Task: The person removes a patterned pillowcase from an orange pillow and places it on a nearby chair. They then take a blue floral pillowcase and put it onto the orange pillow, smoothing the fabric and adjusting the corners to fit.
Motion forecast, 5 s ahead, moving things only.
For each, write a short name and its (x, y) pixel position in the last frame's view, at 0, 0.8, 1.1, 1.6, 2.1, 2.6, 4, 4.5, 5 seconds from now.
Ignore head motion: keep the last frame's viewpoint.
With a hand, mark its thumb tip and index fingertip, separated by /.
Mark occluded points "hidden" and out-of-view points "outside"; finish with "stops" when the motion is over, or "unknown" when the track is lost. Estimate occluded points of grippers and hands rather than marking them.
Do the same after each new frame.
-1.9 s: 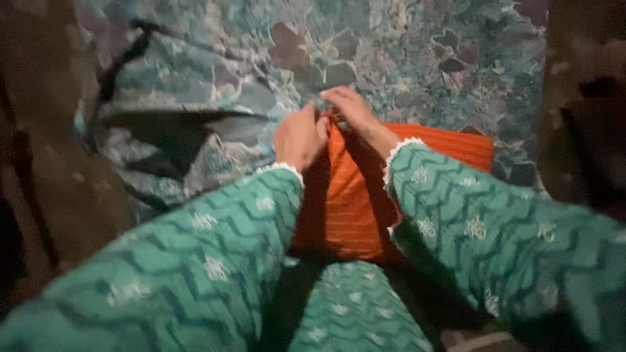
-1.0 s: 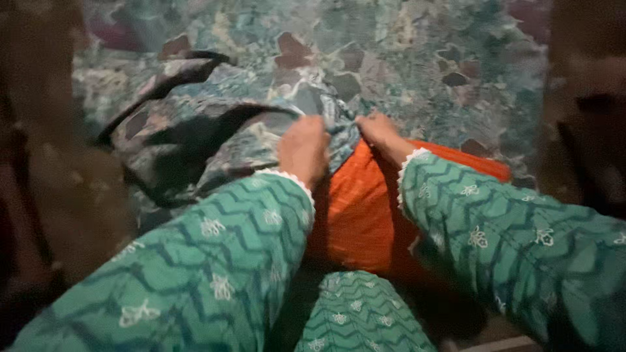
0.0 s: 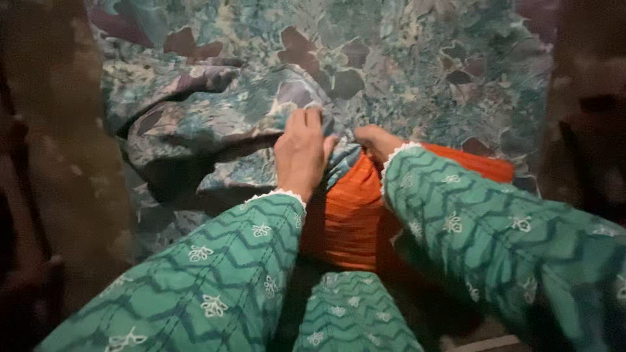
blue floral pillowcase: (225, 132) (234, 129) (236, 130) (229, 123) (250, 136) (260, 131) (266, 119) (268, 130) (284, 121)
left hand: (334, 138)/(318, 125) (349, 143)/(341, 141) (350, 144)/(341, 143) (320, 119)/(303, 104) (349, 154)/(340, 156) (359, 149)/(347, 154) (299, 131)/(281, 121) (319, 168)/(317, 163) (319, 158)/(314, 152)
right hand: (364, 138)/(362, 135) (339, 117)/(338, 121) (341, 107)/(327, 108) (346, 111)/(335, 114) (352, 135)/(352, 144) (335, 111)/(328, 117) (348, 117)/(344, 123) (348, 114)/(331, 96) (364, 138)/(359, 127)

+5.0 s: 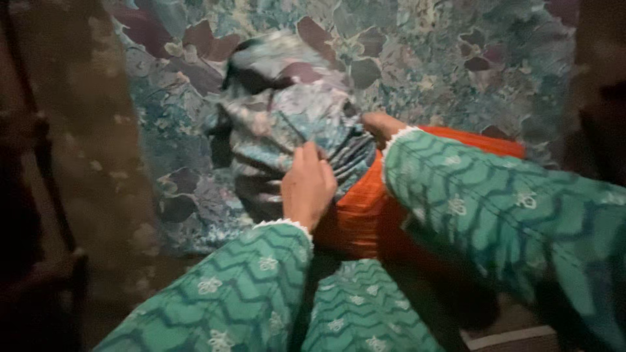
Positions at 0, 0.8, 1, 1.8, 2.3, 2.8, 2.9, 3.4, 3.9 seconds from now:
orange ribbed pillow: (370, 207) (372, 201) (361, 205) (370, 209) (373, 210) (372, 208) (371, 206) (360, 200) (375, 186)
blue floral pillowcase: (289, 122) (287, 124) (287, 123) (302, 135) (306, 139) (305, 136) (302, 134) (299, 123) (295, 119)
left hand: (324, 162)/(319, 155) (301, 143)/(296, 153) (280, 127)/(262, 132) (299, 148)/(286, 152) (297, 135)/(277, 127) (308, 148)/(303, 137) (306, 145)/(301, 132) (291, 134)/(274, 122) (291, 121)/(280, 106)
right hand: (370, 138)/(365, 126) (339, 86)/(336, 94) (332, 87)/(329, 94) (338, 83)/(337, 85) (354, 122)/(347, 116) (340, 105)/(343, 103) (342, 107)/(345, 107) (346, 98)/(350, 93) (314, 131)/(315, 85)

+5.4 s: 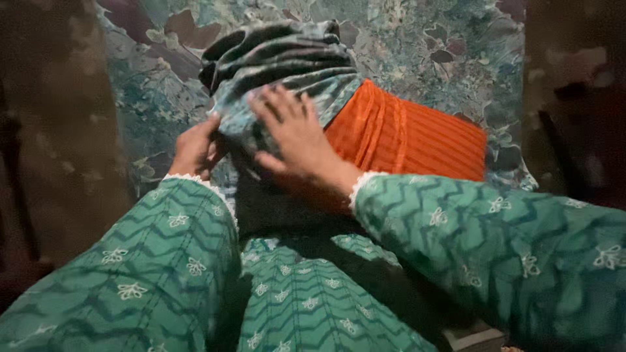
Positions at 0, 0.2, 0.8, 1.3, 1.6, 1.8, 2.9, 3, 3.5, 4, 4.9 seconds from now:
orange ribbed pillow: (377, 147) (375, 145) (380, 145) (356, 174) (358, 179) (353, 176) (354, 178) (355, 177) (356, 177) (346, 179) (343, 176)
blue floral pillowcase: (279, 83) (277, 76) (280, 68) (273, 75) (266, 76) (268, 68) (253, 72) (254, 67) (263, 74) (258, 83) (252, 83)
left hand: (215, 114)/(218, 125) (229, 101)/(228, 107) (226, 71)/(232, 79) (256, 93)/(247, 105) (328, 135)/(313, 142) (223, 92)/(241, 114) (278, 94)/(279, 108) (232, 82)/(254, 100) (228, 92)/(232, 105) (280, 115)/(275, 124) (250, 114)/(259, 133)
right hand: (262, 158)/(256, 97) (270, 159)/(264, 93) (293, 148)/(307, 72) (302, 125)/(320, 47) (325, 108)/(313, 42) (318, 109)/(312, 54) (300, 91)/(269, 58) (292, 91)/(280, 74) (301, 104)/(298, 95) (283, 99)/(280, 81) (285, 121)/(275, 100)

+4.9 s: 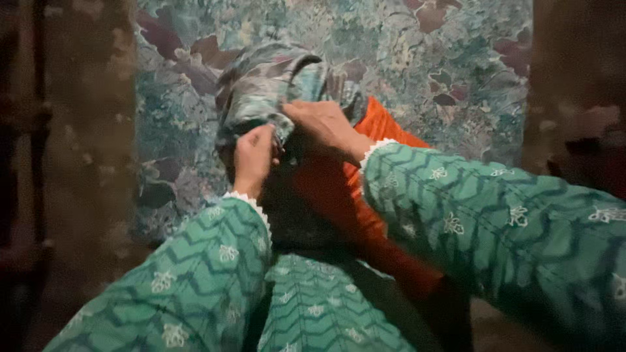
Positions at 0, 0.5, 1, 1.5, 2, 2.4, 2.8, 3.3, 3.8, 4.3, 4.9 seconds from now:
orange ribbed pillow: (347, 191) (359, 194) (361, 190) (352, 189) (354, 197) (338, 178) (345, 187) (353, 191) (350, 195) (348, 196) (360, 192)
blue floral pillowcase: (274, 96) (281, 98) (278, 93) (279, 87) (274, 93) (269, 74) (269, 85) (275, 92) (270, 94) (271, 102) (260, 108)
left hand: (268, 123)/(273, 142) (246, 134)/(235, 117) (248, 116)/(248, 117) (242, 139)/(244, 130) (247, 138)/(243, 121) (320, 245)/(316, 243) (246, 125)/(223, 106) (282, 162)/(269, 164) (247, 135)/(229, 125) (281, 173)/(272, 161) (260, 135)/(235, 119)
right hand: (299, 133)/(293, 113) (316, 132)/(317, 126) (314, 106)/(302, 74) (298, 124)/(294, 103) (315, 119)/(315, 109) (313, 90)/(309, 64) (309, 100)/(307, 76) (320, 109)/(305, 79) (308, 129)/(307, 113) (318, 121)/(314, 96) (303, 145)/(286, 99)

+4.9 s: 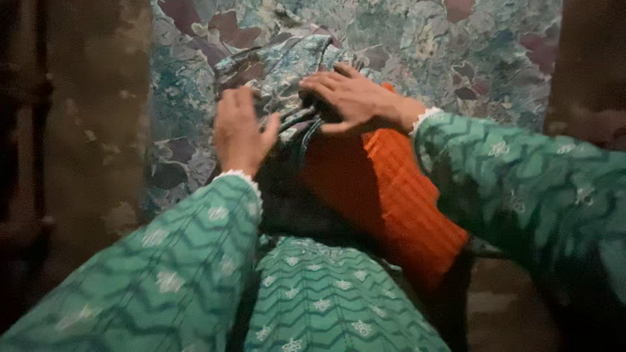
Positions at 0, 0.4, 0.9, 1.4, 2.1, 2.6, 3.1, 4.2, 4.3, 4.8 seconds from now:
orange ribbed pillow: (377, 181) (365, 182) (360, 193) (372, 216) (371, 206) (389, 186) (362, 132) (345, 163) (347, 170) (349, 179)
blue floral pillowcase: (279, 90) (270, 86) (271, 96) (286, 115) (290, 119) (303, 85) (270, 88) (259, 57) (258, 68) (272, 83)
left hand: (277, 118)/(254, 100) (298, 124)/(295, 122) (320, 129)/(294, 103) (320, 164)/(322, 149) (318, 140)/(297, 148) (296, 115)/(292, 138) (280, 122)/(271, 130) (324, 57)/(311, 60) (353, 80)/(341, 80) (361, 105)/(351, 102)
right hand: (320, 130)/(305, 81) (323, 95)/(310, 82) (326, 112)/(322, 102) (333, 75)/(333, 78) (366, 113)/(367, 119) (350, 94)/(358, 102) (324, 155)/(328, 150) (355, 109)/(363, 109) (356, 112)/(358, 109) (356, 92)/(358, 98)

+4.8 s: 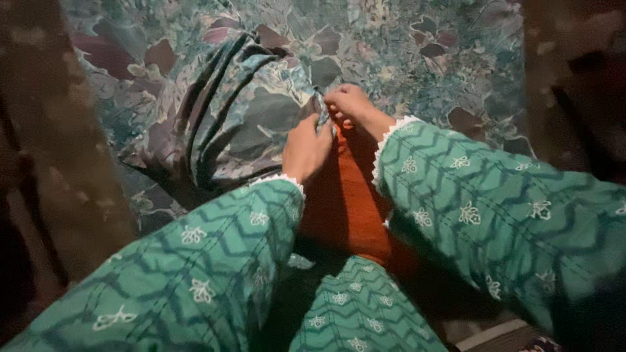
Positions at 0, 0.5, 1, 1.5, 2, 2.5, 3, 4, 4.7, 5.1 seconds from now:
orange ribbed pillow: (337, 191) (332, 188) (340, 188) (349, 192) (330, 180) (333, 162) (342, 155) (373, 173) (339, 176) (336, 186)
blue floral pillowcase: (235, 112) (229, 109) (231, 110) (242, 115) (239, 113) (247, 103) (264, 98) (264, 122) (218, 136) (197, 132)
left hand: (329, 120)/(320, 116) (331, 111)/(322, 101) (332, 119)/(328, 112) (337, 134)/(338, 124) (239, 190)/(214, 180) (248, 158)/(246, 158) (299, 150)/(285, 143) (364, 176)/(345, 180) (307, 158)/(297, 137) (319, 114)/(310, 117)
right hand: (326, 97)/(329, 102) (328, 96)/(331, 100) (329, 91)/(331, 100) (363, 113)/(366, 111) (350, 123)/(362, 117) (300, 231)/(308, 172) (348, 154)/(343, 126) (338, 141)/(337, 128) (379, 140)/(392, 125) (373, 159)/(380, 143)

